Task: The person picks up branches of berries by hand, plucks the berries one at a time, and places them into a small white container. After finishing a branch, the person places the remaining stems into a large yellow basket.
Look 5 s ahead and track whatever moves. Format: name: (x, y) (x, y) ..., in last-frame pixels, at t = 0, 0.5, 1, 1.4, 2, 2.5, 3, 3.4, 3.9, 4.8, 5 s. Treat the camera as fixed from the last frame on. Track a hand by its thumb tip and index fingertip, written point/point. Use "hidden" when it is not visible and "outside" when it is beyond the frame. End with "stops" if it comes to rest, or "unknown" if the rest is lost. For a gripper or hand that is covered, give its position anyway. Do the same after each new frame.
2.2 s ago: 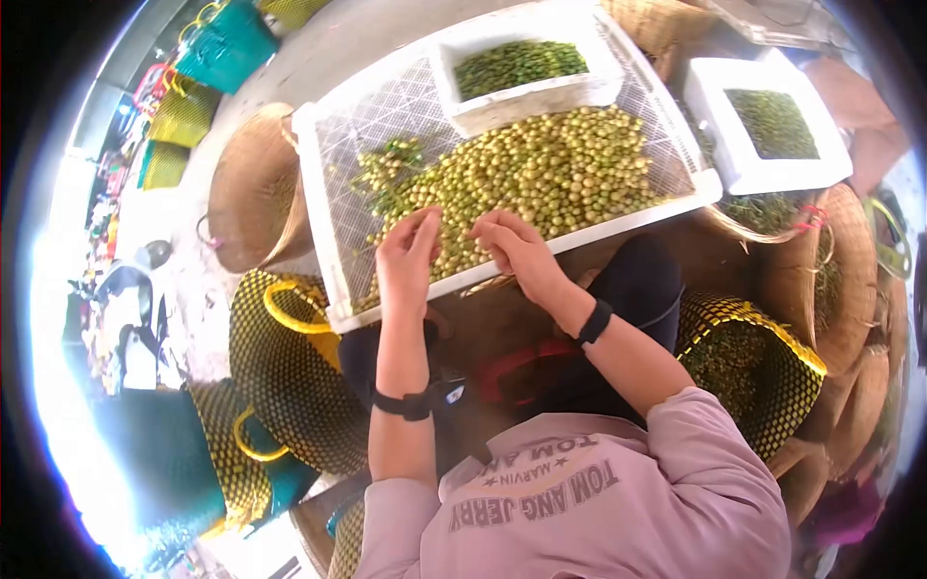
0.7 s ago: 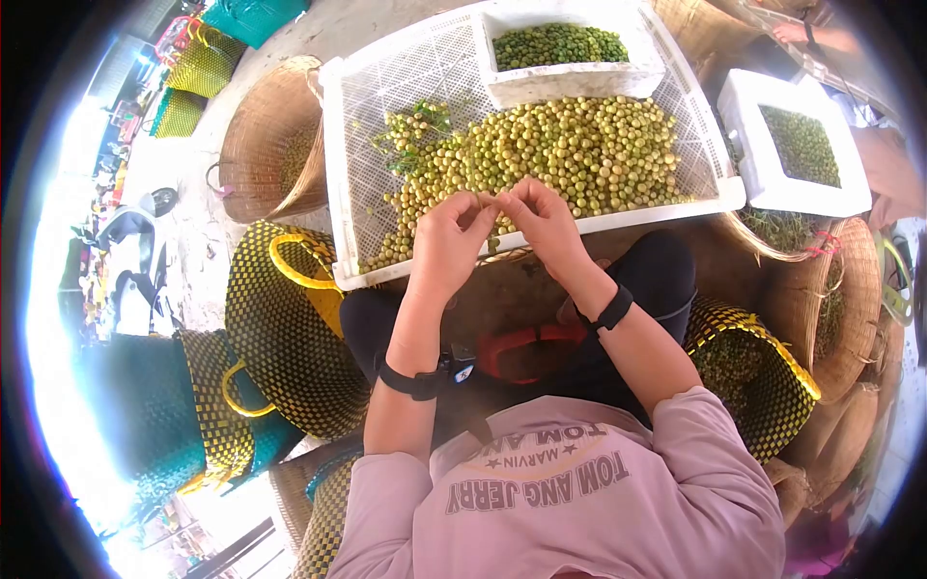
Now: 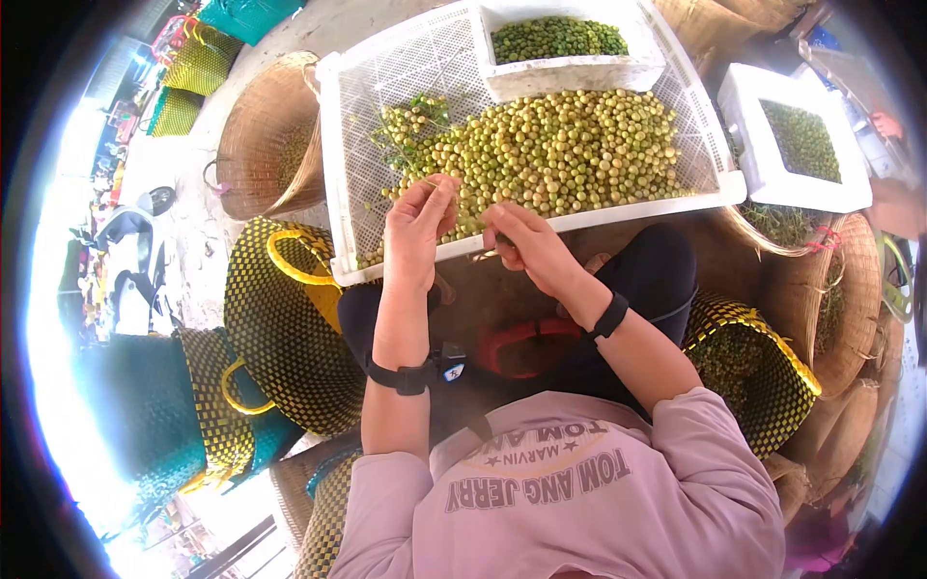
berry branch: (461, 200) (457, 207) (464, 210) (452, 197) (451, 197) (340, 299) (301, 341) hidden hidden hidden hidden
berry branch: hidden hidden hidden hidden hidden hidden hidden (418, 130) (430, 142) (461, 189) (456, 192)
left hand: (443, 184)/(453, 184) (436, 188)/(450, 186) (444, 191)/(457, 185) (435, 183)/(446, 178) (436, 179)/(446, 176) (345, 218)/(348, 210) (311, 340)/(319, 348) (286, 252)/(283, 248) (422, 132)/(424, 133) (440, 159)/(455, 167) (432, 159)/(448, 165)
right hand: (496, 211)/(491, 231) (497, 203)/(487, 214) (493, 212)/(486, 228) (500, 213)/(491, 227) (479, 216)/(469, 225) (516, 158)/(502, 162) (474, 51)/(477, 50) (430, 131)/(436, 130) (438, 145)/(441, 133) (514, 153)/(508, 161) (500, 181)/(506, 180)

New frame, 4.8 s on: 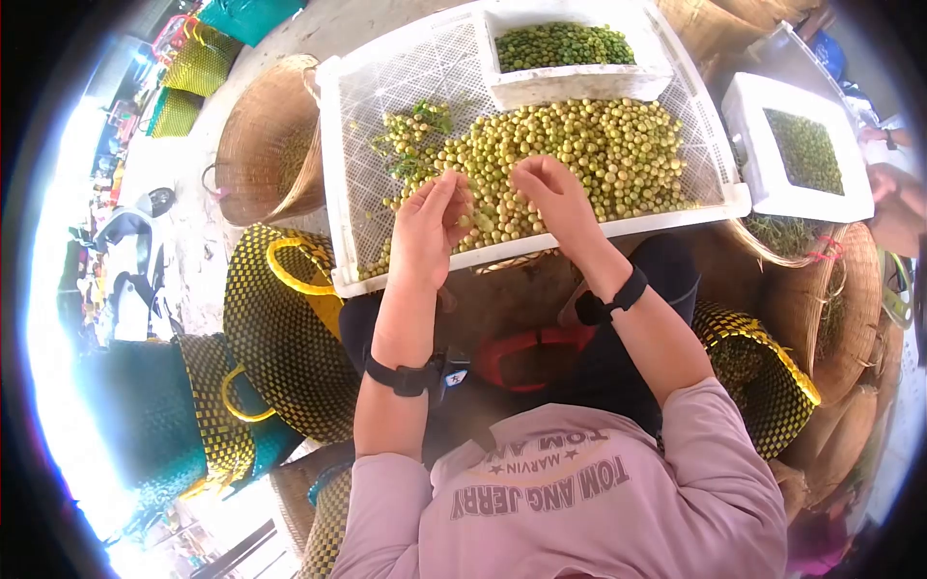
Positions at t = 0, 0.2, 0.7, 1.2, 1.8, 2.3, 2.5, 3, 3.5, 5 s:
berry branch: (466, 207) (461, 210) (454, 197) (455, 199) (450, 198) (460, 200) (457, 204) hidden hidden hidden
leafy berry branch: hidden hidden hidden hidden hidden hidden hidden (402, 166) (411, 158) (423, 206)
left hand: (445, 175)/(461, 183) (437, 175)/(454, 182) (421, 175)/(438, 179) (424, 174)/(438, 175) (428, 181)/(441, 178) (425, 180)/(440, 181) (427, 183)/(439, 182) (278, 335)/(272, 335) (403, 167)/(400, 161) (405, 188)/(410, 189)
right hand: (521, 169)/(515, 177) (508, 199)/(513, 197) (497, 210)/(496, 208) (519, 182)/(522, 165) (516, 175)/(494, 177) (492, 198)/(482, 205) (474, 206)/(473, 220) (531, 16)/(540, 13) (416, 159)/(428, 157) (426, 161)/(428, 179)

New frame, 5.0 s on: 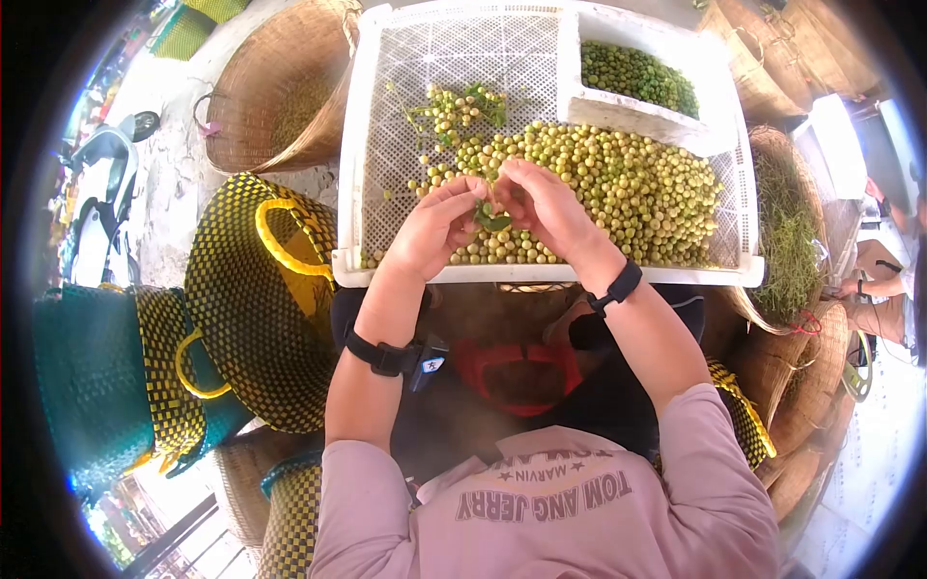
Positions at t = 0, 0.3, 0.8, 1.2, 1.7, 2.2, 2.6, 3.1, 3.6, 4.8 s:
leafy berry branch: (490, 214) (493, 223) (488, 203) (483, 197) (436, 220) hidden hidden hidden hidden hidden
leafy berry branch: hidden hidden hidden hidden hidden (436, 131) (446, 127) (494, 160) (503, 186) (491, 195)
left hand: (477, 189)/(483, 192) (479, 200)/(489, 200) (477, 189)/(481, 193) (468, 180)/(468, 181) (398, 210)/(409, 199) (334, 197)/(329, 182) (434, 140)/(432, 134) (463, 150)/(464, 150) (480, 170)/(478, 173) (469, 178)/(473, 178)
right hand: (510, 164)/(507, 187) (525, 161)/(514, 183) (498, 198)/(499, 201) (489, 209)/(497, 207) (546, 168)/(532, 169) (653, 38)/(648, 41) (572, 167)/(563, 174) (511, 160)/(506, 159) (527, 181)/(526, 183) (537, 195)/(522, 196)

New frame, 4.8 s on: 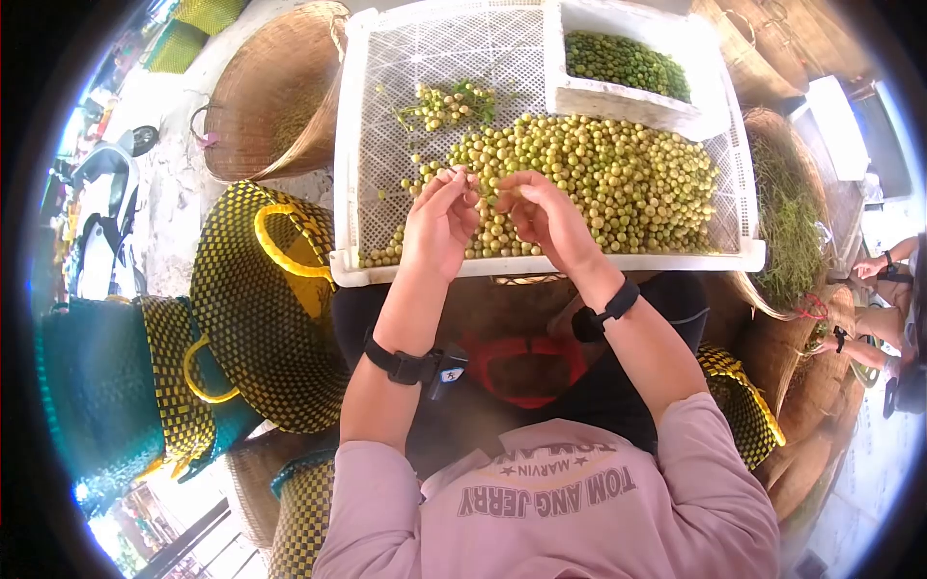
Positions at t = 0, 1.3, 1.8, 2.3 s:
leafy berry branch: (472, 188) (528, 195) hidden hidden
left hand: (454, 173)/(458, 173) (523, 197)/(519, 193) (294, 275)/(291, 268) (335, 222)/(330, 221)
right hand: (521, 185)/(507, 187) (536, 188)/(536, 200) (533, 171)/(534, 166) (463, 156)/(465, 156)

